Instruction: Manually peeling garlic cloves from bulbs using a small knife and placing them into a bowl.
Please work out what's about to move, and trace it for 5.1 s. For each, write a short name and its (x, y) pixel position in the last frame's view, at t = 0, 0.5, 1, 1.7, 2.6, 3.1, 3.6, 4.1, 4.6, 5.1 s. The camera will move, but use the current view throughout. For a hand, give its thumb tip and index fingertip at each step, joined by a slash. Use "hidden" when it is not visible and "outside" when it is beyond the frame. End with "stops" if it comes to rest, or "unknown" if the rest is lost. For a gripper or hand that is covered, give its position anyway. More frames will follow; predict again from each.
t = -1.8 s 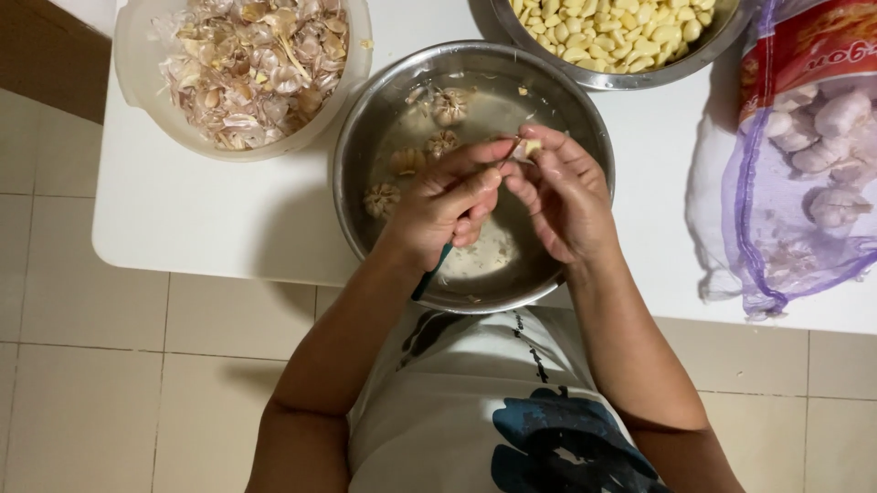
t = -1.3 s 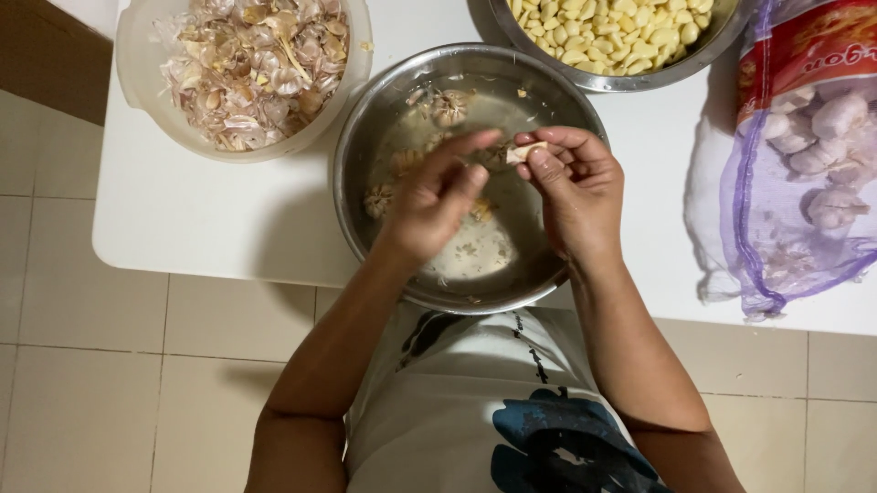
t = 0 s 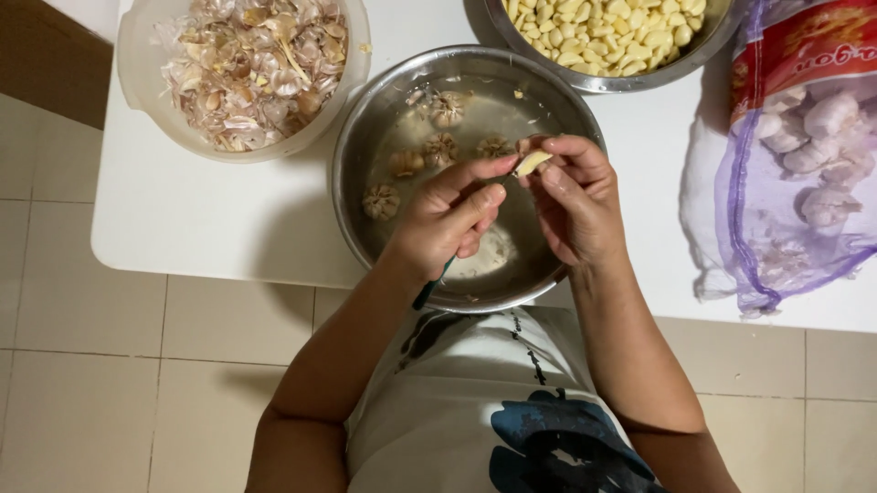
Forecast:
small knife with teal handle: (467, 227) (471, 225) (481, 219) (482, 226) (460, 248) (455, 214) (225, 106) (234, 92) (332, 137) (455, 196)
plump garlic clove: (533, 162) (534, 150) (533, 153) (524, 153) (526, 165) (520, 165) (620, 12) hidden hidden hidden
small garlic clove: hidden hidden hidden hidden hidden hidden (470, 204) (470, 204) (485, 178) (502, 150)
left hand: (494, 189)/(508, 158) (495, 186)/(505, 143) (502, 182)/(514, 141) (491, 182)/(502, 144) (493, 229)/(516, 197) (478, 178)/(490, 137) (226, 48)/(226, 17) (211, 30)/(226, 33) (274, 55)/(247, 28) (487, 190)/(493, 150)
right hand: (543, 168)/(547, 149) (541, 158)/(549, 134) (534, 165)/(543, 143) (532, 161)/(532, 136) (533, 170)/(523, 151) (532, 174)/(533, 148) (622, 20)/(633, 6) (495, 181)/(459, 179) (479, 210)/(477, 218) (516, 152)/(507, 136)

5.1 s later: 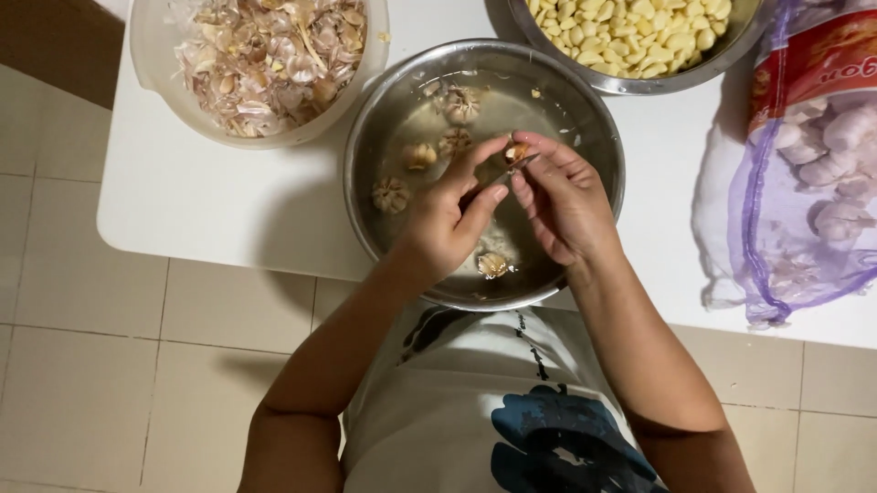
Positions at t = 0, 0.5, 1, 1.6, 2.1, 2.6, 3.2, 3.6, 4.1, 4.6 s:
small knife with teal handle: (469, 197) (471, 199) (467, 202) (465, 210) (469, 213) (439, 215) (334, 144) (390, 170) (476, 210) (468, 209)
small garlic clove: (517, 152) (515, 168) (508, 171) (505, 180) (508, 177) (516, 188) (515, 168) (514, 160) (524, 176) (516, 181)
left hand: (501, 193)/(510, 153) (508, 189)/(519, 152) (502, 183)/(510, 157) (492, 191)/(498, 174) (499, 196)/(506, 180) (470, 168)/(476, 150) (337, 86)/(350, 37) (360, 102)/(358, 98) (513, 193)/(539, 149) (499, 188)/(530, 150)
right hand: (531, 155)/(521, 138) (527, 177)/(517, 160) (516, 176)/(518, 161) (516, 181)/(513, 166) (518, 180)/(524, 165) (523, 202)/(518, 174) (518, 187)/(525, 149) (523, 172)/(521, 143) (537, 180)/(528, 148) (532, 181)/(522, 150)

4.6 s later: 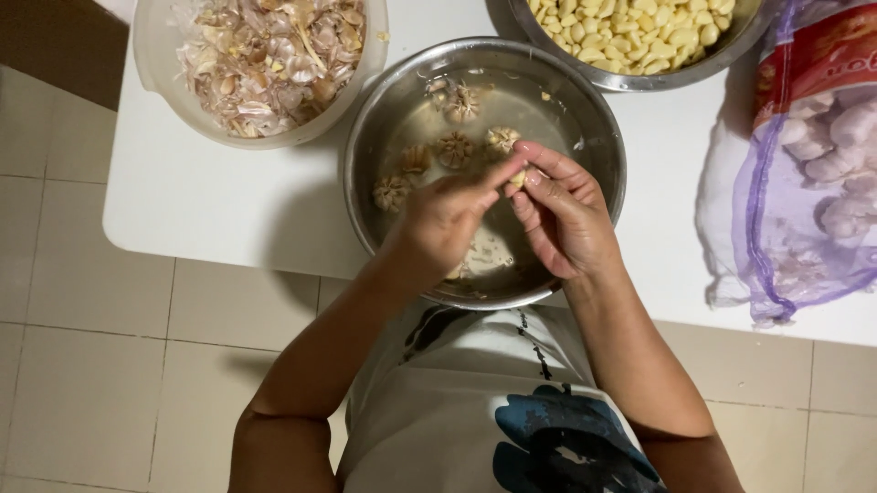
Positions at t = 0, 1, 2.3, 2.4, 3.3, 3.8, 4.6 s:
small knife with teal handle: (466, 208) (472, 221) (467, 232) (463, 236) (466, 245) (468, 232) (471, 222)
small garlic clove: (517, 179) (527, 165) (521, 169) (521, 169) hidden hidden hidden
left hand: (497, 187)/(528, 148) (497, 208)/(517, 161) (485, 211)/(504, 171) (485, 209)/(503, 172) (488, 208)/(499, 171) (499, 210)/(516, 177) (501, 196)/(521, 165)

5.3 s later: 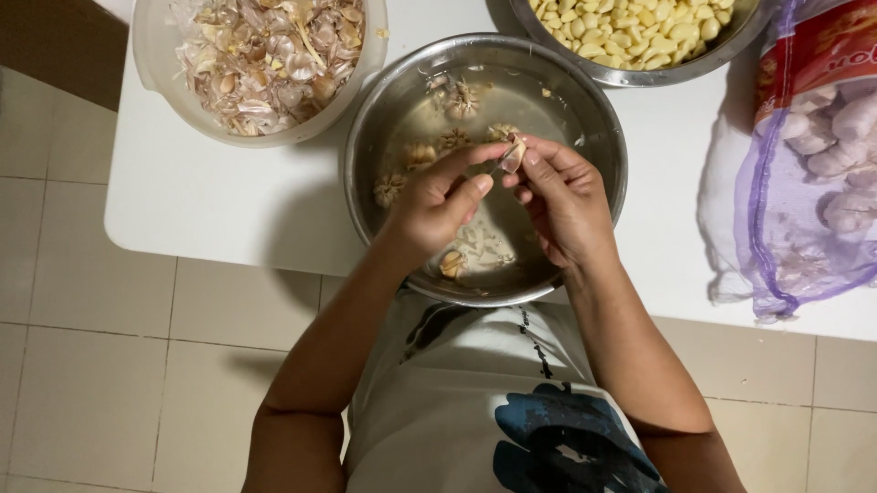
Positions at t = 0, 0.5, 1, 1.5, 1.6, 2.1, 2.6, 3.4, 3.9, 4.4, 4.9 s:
small knife with teal handle: (452, 208) (466, 213) (449, 221) (447, 222) (443, 219) (464, 225) (469, 240) (474, 243) (475, 249) (465, 246) (457, 235)
slender garlic clove: (514, 155) (516, 160) (508, 158) (510, 166) (509, 167) (511, 158) (512, 158) (520, 160) (532, 168) stops
left hand: (488, 179)/(506, 145) (502, 195)/(528, 145) (474, 197)/(517, 162) (472, 172)/(495, 130) (462, 171)/(483, 128) (486, 197)/(497, 150) (488, 195)/(501, 152) (490, 197)/(503, 153) (499, 213)/(517, 166) (490, 200)/(507, 158) (478, 190)/(491, 146)
right hand: (529, 156)/(520, 136) (525, 156)/(516, 136) (519, 166)/(508, 150) (517, 173)/(513, 144) (515, 177)/(509, 150) (515, 170)/(516, 144) (510, 170)/(524, 145) (518, 176)/(523, 146) (528, 186)/(540, 159) (530, 171)/(530, 145) (543, 165)/(522, 136)

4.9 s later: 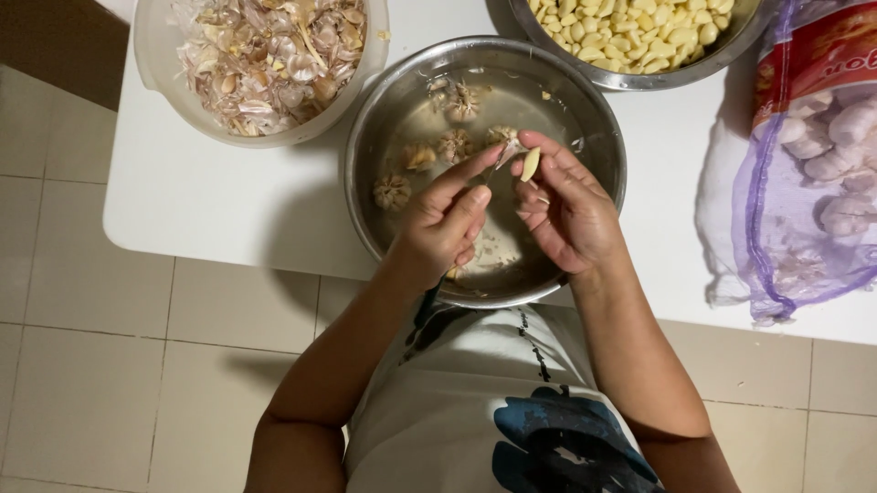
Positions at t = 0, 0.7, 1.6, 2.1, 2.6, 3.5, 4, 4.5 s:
small knife with teal handle: (459, 236) (240, 95) (244, 98) (245, 56) (433, 206) (435, 200) (471, 195) (475, 186)
orange-skinned partial garlic bulb: (419, 157) (419, 157) (419, 157) (451, 169) (482, 180) (506, 173) (517, 159) (520, 158)
left hand: (480, 191)/(493, 147) (252, 16)/outside (234, 26)/(237, 21) (270, 44)/(263, 36) (471, 163)/(463, 168) (454, 178)/(460, 160) (486, 192)/(498, 145) (495, 183)/(504, 142)
right hand: (545, 167)/(524, 138) (524, 186)/(523, 185) unknown

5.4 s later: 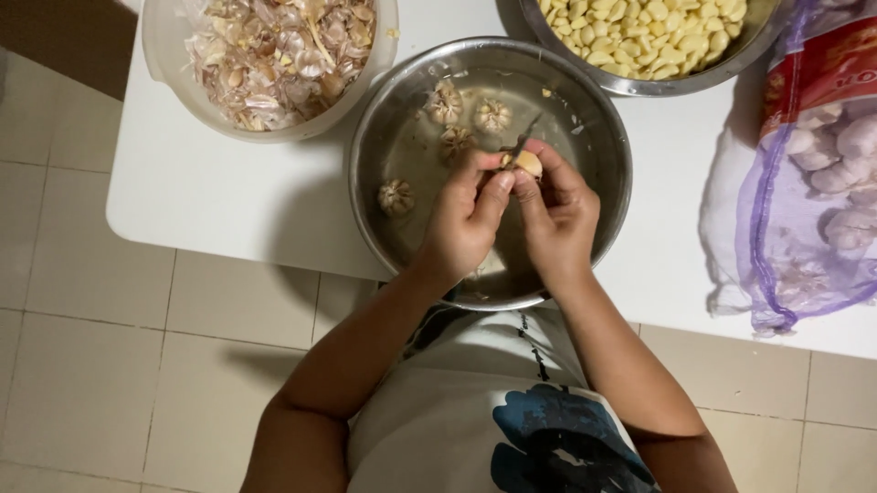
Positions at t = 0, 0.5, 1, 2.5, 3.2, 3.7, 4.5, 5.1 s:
small knife with teal handle: (489, 192) (488, 194) (496, 192) (480, 149) (478, 159) (513, 173) (510, 172) (504, 176)
orange-skinned partial garlic bulb: (523, 164) (527, 162) (534, 165) (531, 154) (528, 153) (553, 145) (565, 148) (560, 149)
left hand: (506, 176)/(505, 157) (493, 167)/(504, 158) (503, 174)/(511, 163) (519, 159)/(512, 148) (526, 165)/(520, 137) (539, 172)/(559, 123) (538, 167)/(571, 129) (535, 167)/(559, 122)
right hand: (519, 175)/(532, 144) (528, 169)/(534, 136) (530, 170)/(535, 147) (524, 172)/(540, 136) (539, 161)/(530, 136) (562, 150)/(560, 126) (565, 154)/(577, 131) (559, 152)/(575, 130)

